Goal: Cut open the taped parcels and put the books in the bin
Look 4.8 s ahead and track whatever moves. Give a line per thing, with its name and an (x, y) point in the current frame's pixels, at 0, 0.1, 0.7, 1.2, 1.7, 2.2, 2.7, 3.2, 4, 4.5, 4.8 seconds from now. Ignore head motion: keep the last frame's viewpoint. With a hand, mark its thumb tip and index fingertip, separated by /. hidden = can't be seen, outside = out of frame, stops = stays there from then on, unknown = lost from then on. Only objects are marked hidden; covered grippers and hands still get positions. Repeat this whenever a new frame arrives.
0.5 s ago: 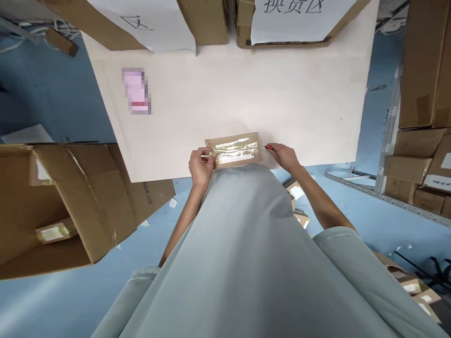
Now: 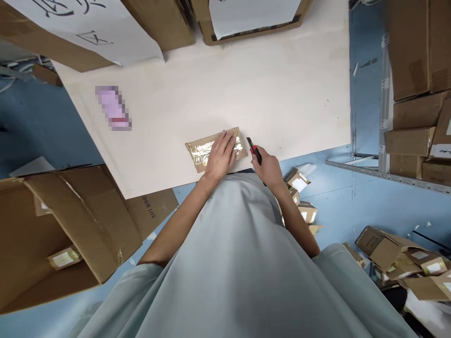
small taped cardboard parcel: (216, 150) (215, 151) (214, 152) (216, 151) (216, 152) (217, 152) (217, 151) (215, 149) (212, 140) stops
red and black utility knife: (254, 151) (250, 152) (245, 150) (250, 158) (249, 153) (247, 154) (255, 160) (264, 150) (254, 139) (245, 141) (241, 140)
left hand: (240, 150)/(239, 138) (240, 151)/(239, 139) (240, 151)/(239, 138) (239, 150)/(239, 137) (238, 152)/(238, 137) (237, 151)/(239, 138) (237, 151)/(239, 137) (242, 155)/(238, 125) (238, 159)/(214, 115) (232, 136)/(225, 112) (233, 136)/(228, 113)
right hand: (254, 155)/(253, 148) (251, 156)/(250, 147) (246, 154)/(247, 151) (252, 163)/(251, 159) (249, 157)/(250, 151) (248, 159)/(250, 156) (255, 163)/(257, 160) (260, 147)/(261, 147) (250, 137)/(249, 135) (244, 143)/(240, 139) (241, 143)/(240, 136)

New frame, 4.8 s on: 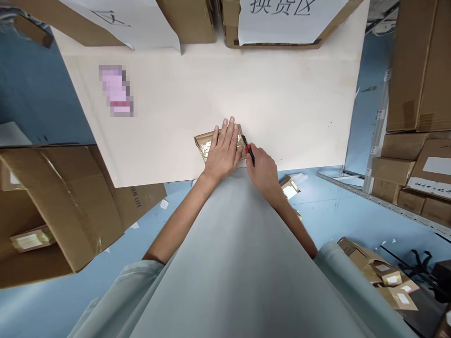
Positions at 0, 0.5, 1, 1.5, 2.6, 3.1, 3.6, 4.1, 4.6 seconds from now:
small taped cardboard parcel: (221, 145) (222, 146) (211, 150) (203, 156) (230, 152) (231, 150) (231, 150) stops
red and black utility knife: (249, 151) (251, 165) (263, 154) (241, 150) (242, 146) (224, 155) (246, 152) (269, 148) (254, 148)
left hand: (243, 147)/(241, 123) (242, 147)/(239, 124) (224, 154)/(220, 129) (184, 169)/(182, 151) (212, 158)/(206, 145) (209, 156)/(211, 149) stops
right hand: (250, 155)/(248, 146) (255, 170)/(252, 169) (261, 152)/(261, 155) (231, 138)/(236, 144) (242, 150)/(241, 143) (227, 158)/(227, 154) unknown

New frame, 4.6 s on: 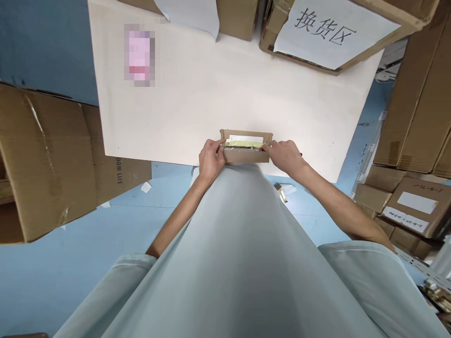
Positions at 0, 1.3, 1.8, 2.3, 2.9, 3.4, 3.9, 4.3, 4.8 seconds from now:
small taped cardboard parcel: (246, 146) (248, 149) (229, 146) (228, 146) (245, 135) (251, 134) (251, 135) (252, 139) (247, 141)
red and black utility knife: (266, 148) (279, 155) (272, 151) (263, 151) (270, 128) (243, 152) (235, 150) (238, 159) (255, 165)
left hand: (221, 148)/(227, 140) (221, 149)/(227, 141) (199, 143)/(203, 137) (213, 143)/(214, 130) (228, 135)/(226, 123) (233, 126)/(232, 124) (233, 129)/(233, 125) (231, 130)/(232, 127) (228, 126)/(231, 125)
right hand: (274, 152)/(267, 149) (287, 157)/(281, 155) (263, 150)/(266, 152) (253, 147)/(257, 150) (266, 133)/(266, 128) (245, 157)/(245, 146) (240, 154)/(239, 149) (244, 166)/(244, 163) (256, 171)/(252, 162)

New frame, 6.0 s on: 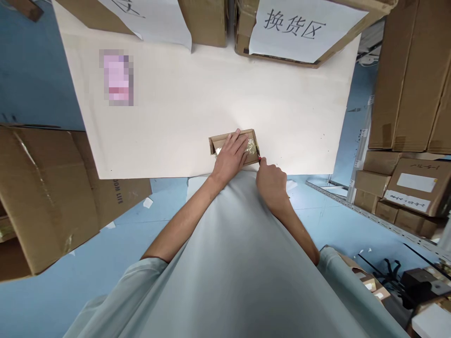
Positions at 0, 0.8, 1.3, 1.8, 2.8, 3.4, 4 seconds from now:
small taped cardboard parcel: (235, 148) (216, 156) (213, 154) (228, 148) (226, 153) (223, 148) (227, 150)
red and black utility knife: (260, 161) (269, 147) (271, 154) stops
left hand: (248, 151)/(253, 139) (205, 164)/(210, 149) (187, 161)/(190, 148) (200, 152)/(203, 146) (215, 157)/(209, 151) (212, 155)/(210, 154) (231, 159)/(231, 147)
right hand: (266, 171)/(264, 164) (265, 151)/(268, 143) (241, 150)/(241, 150) (251, 151)/(252, 154) (248, 135)/(249, 138) (249, 126)/(252, 130) (249, 163)/(242, 152)

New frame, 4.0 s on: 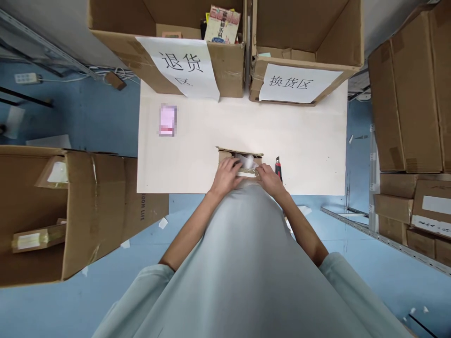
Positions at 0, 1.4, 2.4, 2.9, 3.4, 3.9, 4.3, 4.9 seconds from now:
small taped cardboard parcel: (241, 166) (244, 158) (247, 156) (249, 182) stops
white foam wrapping sleeve: (246, 162) (246, 162) (242, 156) (241, 152) (244, 159) (248, 162) (248, 163) (232, 153)
small pink book: hidden hidden hidden (243, 151) (247, 156) (255, 163) (255, 167) (249, 149)
left hand: (243, 176)/(244, 166) (239, 178)/(244, 173) (237, 159)/(235, 161) (219, 154)/(216, 161) (221, 161)/(220, 163) (209, 152)/(207, 160) (228, 157)/(226, 145) (241, 160)/(241, 160)
right hand: (259, 180)/(253, 171) (262, 157)/(262, 146) (264, 159)/(263, 146) (263, 153)/(267, 140) (263, 157)/(265, 144) (276, 163)/(278, 163) (271, 163)/(275, 165) (255, 157)/(255, 154)

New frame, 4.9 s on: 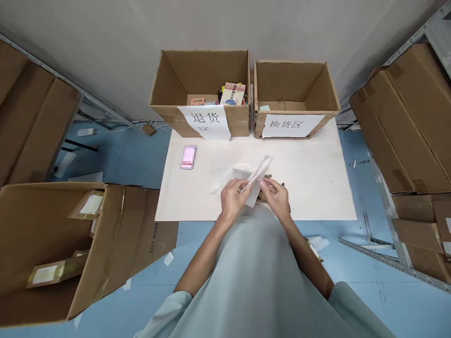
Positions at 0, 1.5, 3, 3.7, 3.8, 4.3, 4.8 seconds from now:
white foam wrapping sleeve: (243, 179) (263, 183) (237, 160) stops
small pink book: (256, 176) (240, 177) (256, 151) (255, 187) (252, 188) (226, 172) (201, 82)
left hand: (251, 185)/(251, 185) (234, 176)/(229, 179) (248, 171)/(243, 157) (238, 175)/(238, 178) (236, 175)/(235, 179) (217, 181)/(218, 176) (194, 117)/(190, 102)
right hand: (263, 182)/(262, 179) (269, 185)/(270, 177) (273, 163)/(273, 160) (260, 176)/(263, 173) (260, 177)/(262, 173) (232, 180)/(236, 181) (224, 113)/(233, 111)

